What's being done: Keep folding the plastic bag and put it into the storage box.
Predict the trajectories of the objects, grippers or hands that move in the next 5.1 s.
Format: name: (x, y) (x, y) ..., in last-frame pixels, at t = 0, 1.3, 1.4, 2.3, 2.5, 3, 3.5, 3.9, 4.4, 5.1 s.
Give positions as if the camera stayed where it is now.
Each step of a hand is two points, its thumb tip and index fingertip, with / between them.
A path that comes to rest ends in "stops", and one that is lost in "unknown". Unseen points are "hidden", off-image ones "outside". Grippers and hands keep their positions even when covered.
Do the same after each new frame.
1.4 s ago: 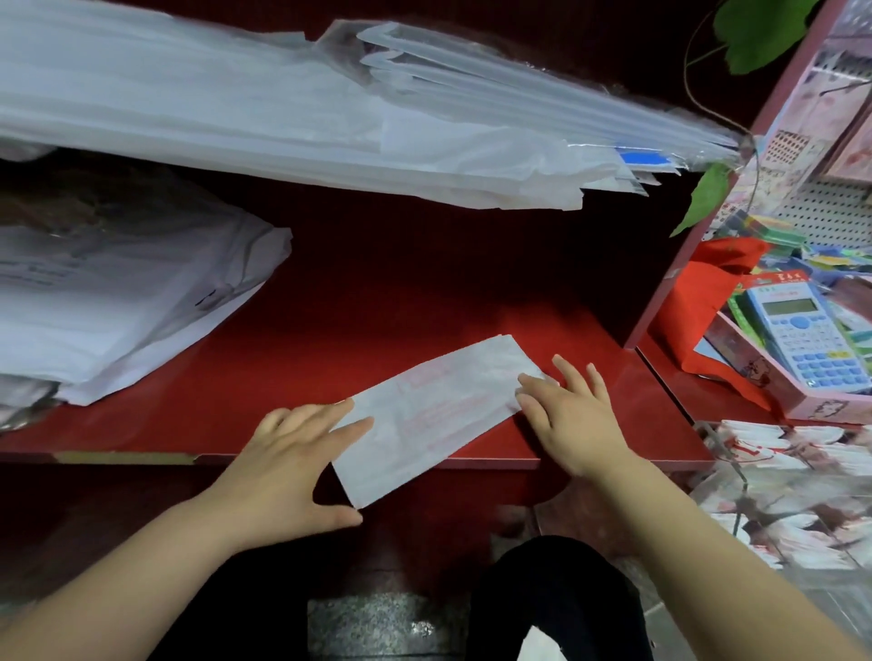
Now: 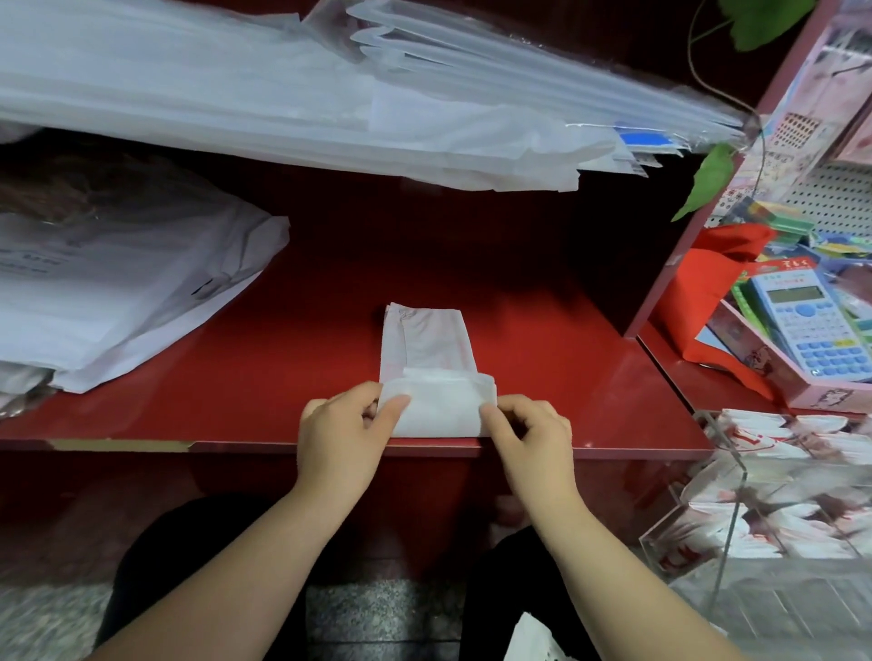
white plastic bag with red print: (432, 379) (434, 381) (432, 383) (419, 411) (427, 402) (430, 401) (454, 448) (640, 417) outside outside
left hand: (405, 392)/(377, 433) (386, 385)/(372, 385) (384, 380)/(373, 382) (377, 434)/(375, 411) (385, 387)/(371, 392) (400, 379)/(390, 352) (415, 454)/(437, 441) (618, 435)/(634, 426) outside outside
right hand: (475, 400)/(476, 412) (482, 393)/(479, 382) (477, 380)/(475, 376) (459, 453)/(451, 429) (463, 403)/(470, 391) (478, 400)/(475, 365) (496, 475)/(486, 441) (681, 446)/(690, 446) outside outside

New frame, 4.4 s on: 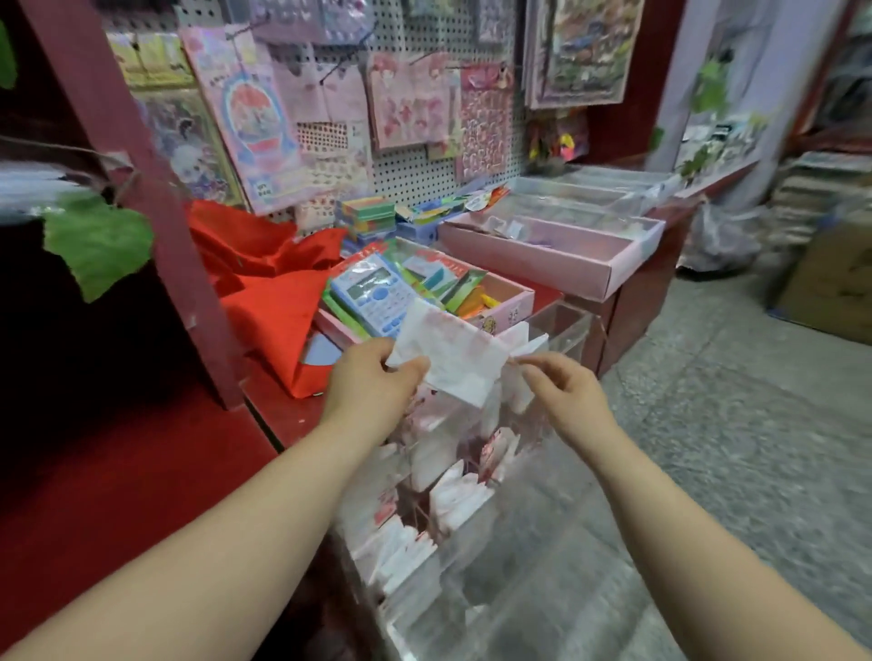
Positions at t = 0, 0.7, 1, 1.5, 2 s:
white plastic bag with red print: (450, 353) (473, 298) (512, 313) (520, 344) (509, 340)
left hand: (420, 352)/(410, 377) (455, 294)/(454, 306) (487, 300)/(478, 316) (521, 332)/(515, 338) (422, 414)/(416, 405)
right hand: (520, 369)/(504, 369) (539, 332)/(515, 327) (551, 340)/(525, 323) (524, 330)/(514, 312) (530, 330)/(521, 316)

